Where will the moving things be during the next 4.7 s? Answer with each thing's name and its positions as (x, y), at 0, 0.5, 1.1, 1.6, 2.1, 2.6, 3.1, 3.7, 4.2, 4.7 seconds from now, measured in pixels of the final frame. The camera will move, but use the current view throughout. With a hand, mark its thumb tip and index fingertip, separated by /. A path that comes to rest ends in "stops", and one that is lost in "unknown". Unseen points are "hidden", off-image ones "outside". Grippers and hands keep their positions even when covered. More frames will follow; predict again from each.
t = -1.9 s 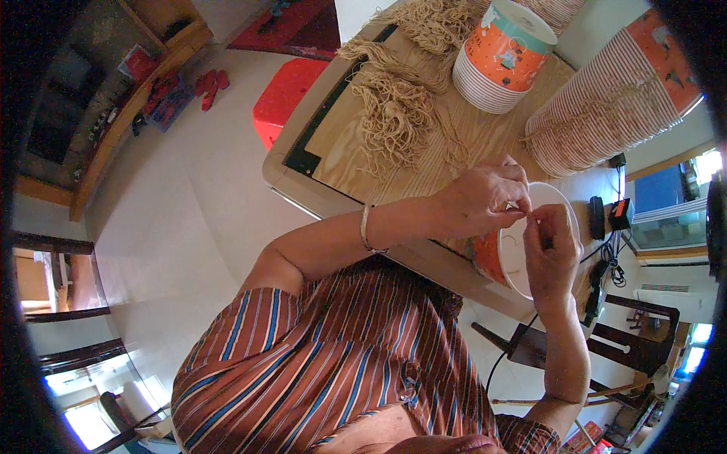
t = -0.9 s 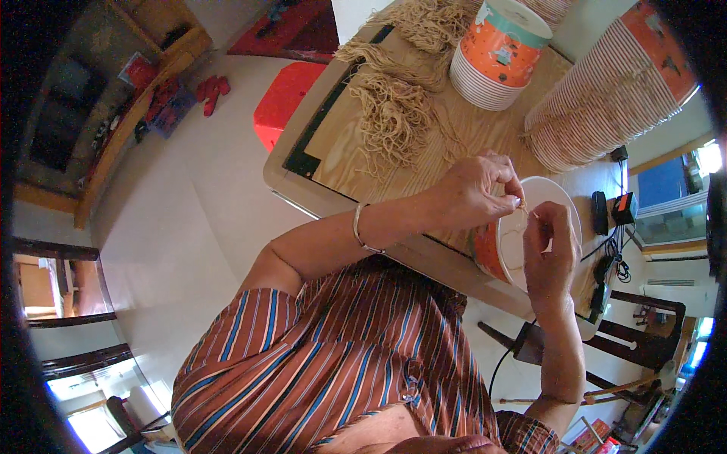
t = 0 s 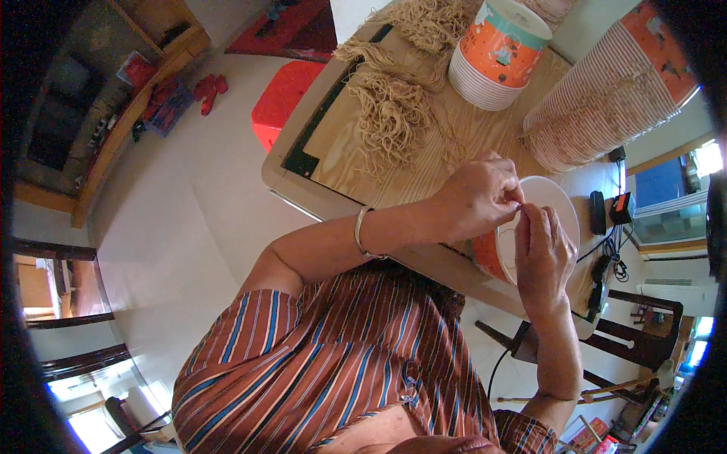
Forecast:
right hand: (526, 217)/(528, 211) (528, 216)/(527, 216) (534, 208)/(530, 207) (524, 213)/(528, 206) (532, 208)/(528, 215) (538, 206)/(532, 216) (538, 209)/(534, 218) (550, 210)/(546, 216) (561, 216)/(555, 221) (566, 224)/(569, 222)

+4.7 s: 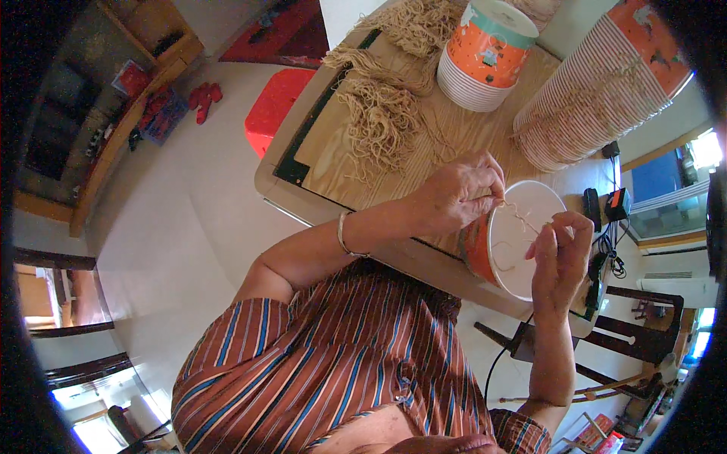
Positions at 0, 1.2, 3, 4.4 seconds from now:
piece of tan twine: (519, 216) (518, 215) (532, 211) (537, 214)
left hand: (495, 205)/(496, 201) (500, 207)/(501, 202) (517, 218)/(517, 209) (511, 230)/(515, 217)
right hand: (556, 222)/(559, 220) (536, 232)/(531, 239) (546, 209)/(551, 175) (563, 207)/(564, 172)

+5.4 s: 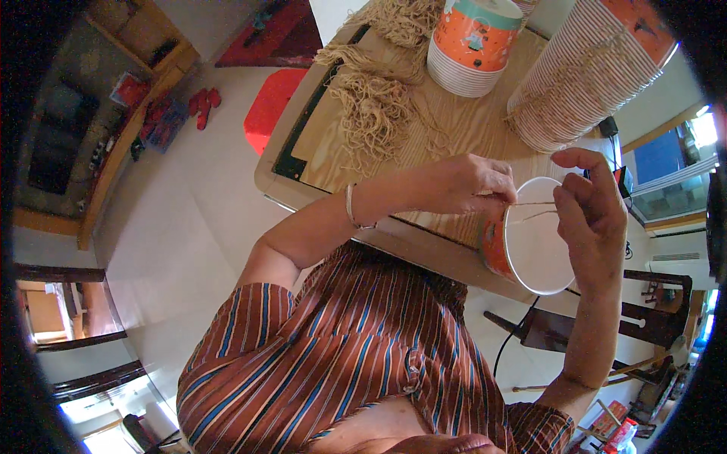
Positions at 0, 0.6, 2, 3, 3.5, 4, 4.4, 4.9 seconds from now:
piece of tan twine: (533, 203) (531, 202) (549, 202) (552, 204) (553, 210) (550, 209) (547, 207) (511, 212)
left hand: (501, 212)/(509, 206) (482, 203)/(488, 193) (501, 217)/(509, 211) (494, 213)/(511, 208) (499, 181)/(520, 177) (506, 212)/(510, 208) (503, 206)/(509, 202) (492, 204)/(496, 195)
right hand: (560, 197)/(562, 159) (560, 196)/(563, 160) (587, 182)/(589, 161) (599, 194)/(602, 166) (595, 201)/(596, 172) (599, 202)/(602, 176) (601, 201)/(606, 178) (559, 229)/(558, 215)

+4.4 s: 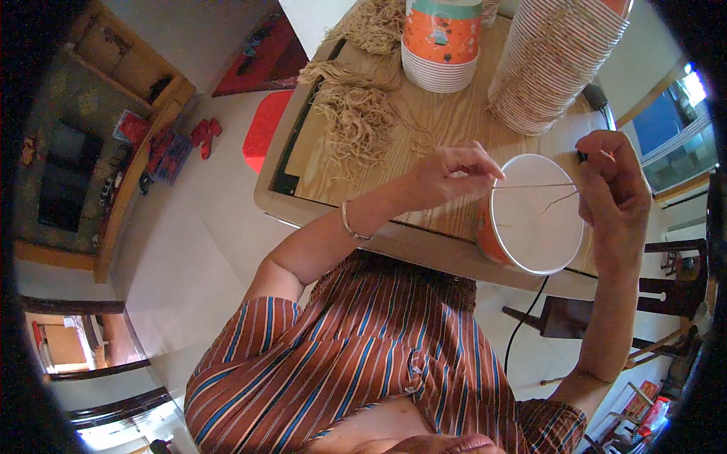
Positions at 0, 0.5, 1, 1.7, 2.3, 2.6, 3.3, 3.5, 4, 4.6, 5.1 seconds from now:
orange paper bowl with white inside: (530, 215) (530, 215) (534, 210) (530, 203) (533, 204) (531, 204) (513, 206) (513, 206) (510, 208) (513, 207) (516, 207)
piece of tan twine: (532, 186) (500, 198) (494, 193) (487, 205) (494, 198) (496, 198) (496, 181) stops
left hand: (489, 194)/(495, 188) (480, 193)/(483, 184) (480, 190)/(480, 182) (463, 201)/(464, 195) (484, 196)/(485, 189) (483, 194)/(485, 187) (488, 184)/(483, 177) (490, 183)/(483, 174) (487, 183)/(486, 172) stops
right hand: (585, 168)/(585, 142) (549, 207)/(545, 193) (503, 243)/(512, 237) (508, 245)/(516, 243) (506, 244)/(513, 239) (505, 242)/(513, 230) (516, 201)/(515, 190) (506, 186)/(505, 179) (505, 184)/(506, 180) (501, 188)/(507, 182) (508, 190)/(511, 183)

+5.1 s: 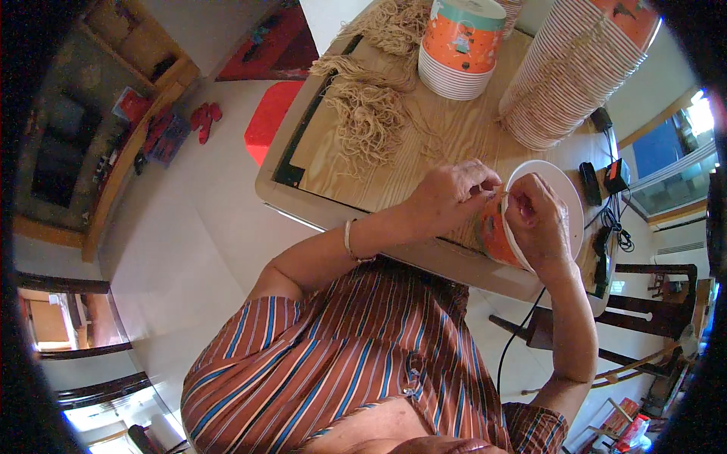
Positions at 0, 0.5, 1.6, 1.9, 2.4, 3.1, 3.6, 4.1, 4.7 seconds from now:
piece of tan twine: (503, 192) (503, 194) (498, 192) (500, 191) (497, 192) (496, 181) (502, 182) (491, 178) (488, 177)
left hand: (492, 194)/(493, 182) (494, 202)/(490, 191) (488, 187)/(486, 186) (485, 193)/(483, 188) (489, 186)/(490, 182) (487, 176)/(487, 171) (474, 179)/(477, 176) (472, 181)/(470, 178) (477, 177)/(475, 174)
right hand: (514, 201)/(519, 195) (515, 199)/(518, 196) (510, 199)/(510, 190) (518, 191)/(523, 191) (530, 191)/(535, 185) (504, 189)/(504, 181) (524, 186)/(531, 189) (531, 187)/(531, 178) (505, 182)/(510, 182)

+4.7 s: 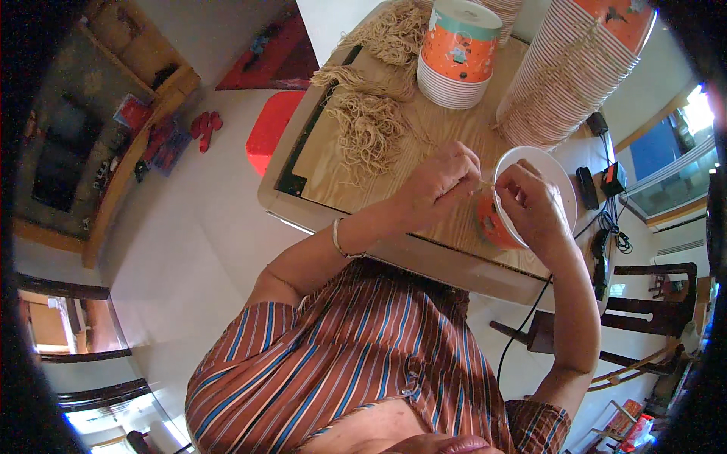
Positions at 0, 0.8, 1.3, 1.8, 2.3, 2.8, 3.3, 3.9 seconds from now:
orange paper bowl with white inside: (520, 202) (520, 202) (521, 197) (516, 194) (516, 194) (516, 194) (521, 193) (483, 179)
piece of tan twine: (486, 185) (493, 184) (508, 179) (485, 178) (483, 173) (486, 167) (478, 171) (416, 127)
left hand: (475, 185)/(473, 182) (478, 179)/(479, 173) (452, 173)/(457, 165) (476, 166)/(477, 169) (475, 161)/(478, 162) (470, 160)/(471, 164) (421, 137)/(427, 135) (355, 76)/(370, 82)
right hand: (503, 190)/(508, 189) (512, 187)/(510, 196) (558, 187)/(556, 194) (547, 190)/(548, 184) (486, 189)/(491, 180) (508, 180)/(509, 182) (572, 174)/(570, 178) (479, 227)/(491, 204)

